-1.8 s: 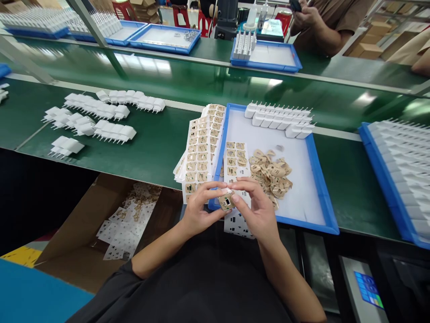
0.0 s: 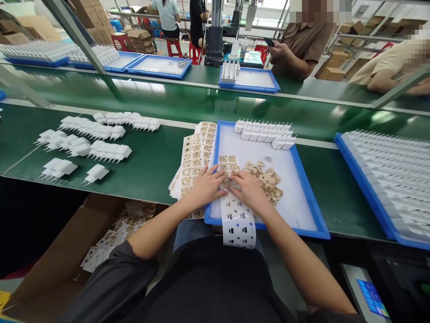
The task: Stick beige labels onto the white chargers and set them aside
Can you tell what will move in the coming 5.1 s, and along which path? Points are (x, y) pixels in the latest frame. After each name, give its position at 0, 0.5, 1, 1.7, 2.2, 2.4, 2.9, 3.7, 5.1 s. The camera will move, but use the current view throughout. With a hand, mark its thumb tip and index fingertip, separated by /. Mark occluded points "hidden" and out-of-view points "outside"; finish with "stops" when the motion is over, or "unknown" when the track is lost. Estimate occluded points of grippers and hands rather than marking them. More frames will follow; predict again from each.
white charger: (239, 127) (239, 127) (239, 127) (240, 129) (232, 188) (230, 197) (226, 209) (224, 210) (226, 204)
beige label: hidden hidden (242, 184) (247, 186) (241, 208) (237, 216) (231, 209) (227, 209) (225, 208)
left hand: (226, 192)/(229, 178) (226, 192)/(228, 178) (226, 192)/(228, 178) (241, 133)/(242, 125) (227, 199)/(227, 181) (227, 209)/(229, 188) (227, 220)/(228, 199) (227, 220)/(226, 201) (226, 217)/(220, 204)
right hand: (231, 186)/(228, 180) (231, 182)/(229, 181) (249, 182)/(248, 183) (252, 183)/(250, 184) (246, 201)/(247, 201) (237, 213)/(238, 213) (239, 203)/(241, 203) (235, 205)/(236, 204) (229, 206)/(228, 198)

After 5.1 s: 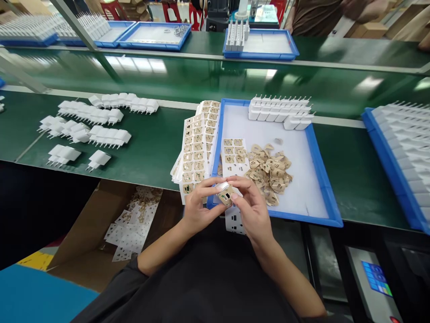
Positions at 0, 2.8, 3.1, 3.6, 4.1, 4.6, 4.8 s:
white charger: (226, 193) (76, 155) (83, 157) stops
beige label: hidden hidden hidden hidden (231, 154) (252, 154) (253, 154)
left hand: (228, 205)/(221, 192) (85, 154)/(76, 149) (134, 148)/(130, 141) (230, 165)/(233, 153) (231, 166)/(233, 154) (232, 164)/(232, 153) (246, 137)/(243, 127)

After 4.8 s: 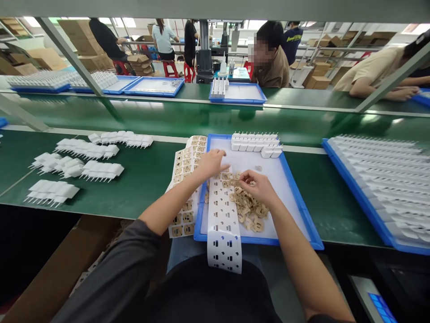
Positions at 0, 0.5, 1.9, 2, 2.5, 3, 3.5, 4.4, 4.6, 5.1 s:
white charger: (235, 145) (237, 149) (219, 219) (220, 218) (220, 219) (219, 219) (221, 217) (219, 220) stops
beige label: (234, 181) (239, 179) (226, 220) (226, 220) (225, 220) (223, 220) (222, 218) (220, 222) (219, 217) (219, 222)
left hand: (229, 166)/(225, 157) (239, 154)/(235, 146) (223, 229)/(224, 208) (223, 229)/(224, 209) (223, 230)/(224, 209) (224, 230)/(224, 211) (221, 230)/(219, 211) (222, 233)/(217, 216) (220, 231)/(215, 213) (222, 231)/(219, 216)
right hand: (241, 182)/(241, 183) (246, 179)/(245, 180) (233, 215)/(234, 216) (232, 214)/(233, 215) (231, 214)/(232, 215) (228, 214)/(231, 215) (231, 213)/(232, 206) (225, 217)/(223, 210) (225, 225)/(223, 226) (222, 214)/(222, 212)

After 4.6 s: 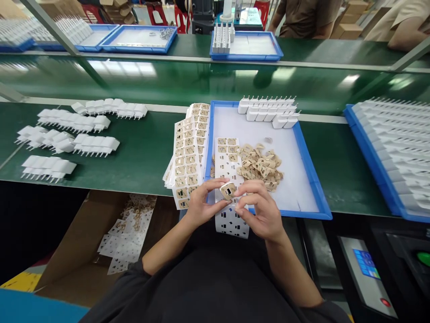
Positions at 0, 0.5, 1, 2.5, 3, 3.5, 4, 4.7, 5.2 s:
white charger: (228, 190) (229, 194) (230, 195) (83, 167) (70, 166) (76, 169) stops
beige label: hidden hidden hidden hidden hidden hidden (233, 156) (233, 158) (259, 153)
left hand: (229, 204)/(225, 187) (232, 204)/(230, 191) (234, 205)/(231, 192) (94, 164)/(87, 160) (80, 163)/(70, 160) (214, 157)/(218, 153) (229, 161)/(233, 152) (230, 164)/(233, 152) (249, 125)/(250, 111)
right hand: (236, 199)/(235, 201) (233, 188)/(232, 186) (234, 188)/(234, 188) unknown

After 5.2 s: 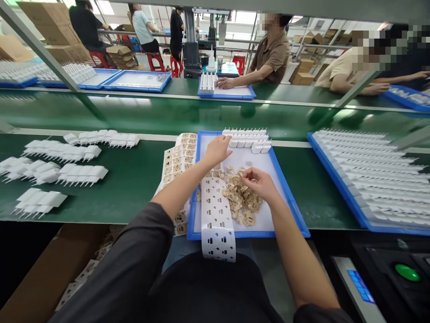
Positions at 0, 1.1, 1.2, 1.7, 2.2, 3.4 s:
white charger: (232, 143) (215, 203) (217, 207) (218, 211) stops
beige label: (239, 177) (223, 222) (222, 221) (222, 223) (220, 213) (219, 212)
left hand: (230, 152)/(230, 140) (211, 210)/(212, 192) (216, 218)/(216, 198) (217, 220)/(217, 202) stops
right hand: (242, 179)/(243, 179) (229, 212)/(230, 213) (228, 215)/(229, 216) (229, 215)/(231, 215) (227, 210)/(229, 209) (230, 206)/(231, 204)

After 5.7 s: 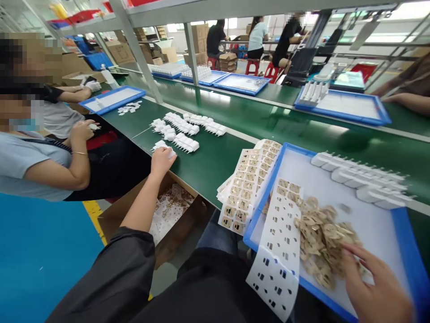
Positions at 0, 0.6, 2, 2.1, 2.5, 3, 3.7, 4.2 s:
white charger: (318, 160) (318, 160) (318, 160) (318, 160) (318, 160) (325, 162) (283, 229) (288, 243)
beige label: hidden (282, 193) (293, 198) (312, 192) (322, 194) (322, 199) (290, 264) (294, 247)
left hand: (176, 154)/(171, 151) (267, 187)/(269, 184) (291, 204)/(294, 193) (290, 206)/(294, 193) (310, 177)/(314, 162) (324, 169)/(327, 155) (290, 246)/(293, 222) (289, 257)/(295, 234)
right hand: (345, 248)/(344, 237) (297, 207)/(294, 198) (303, 199)/(300, 199) (321, 195)/(319, 195) (332, 199)/(331, 200) (334, 201)/(332, 201) (300, 260)/(300, 260) (306, 245)/(307, 247)

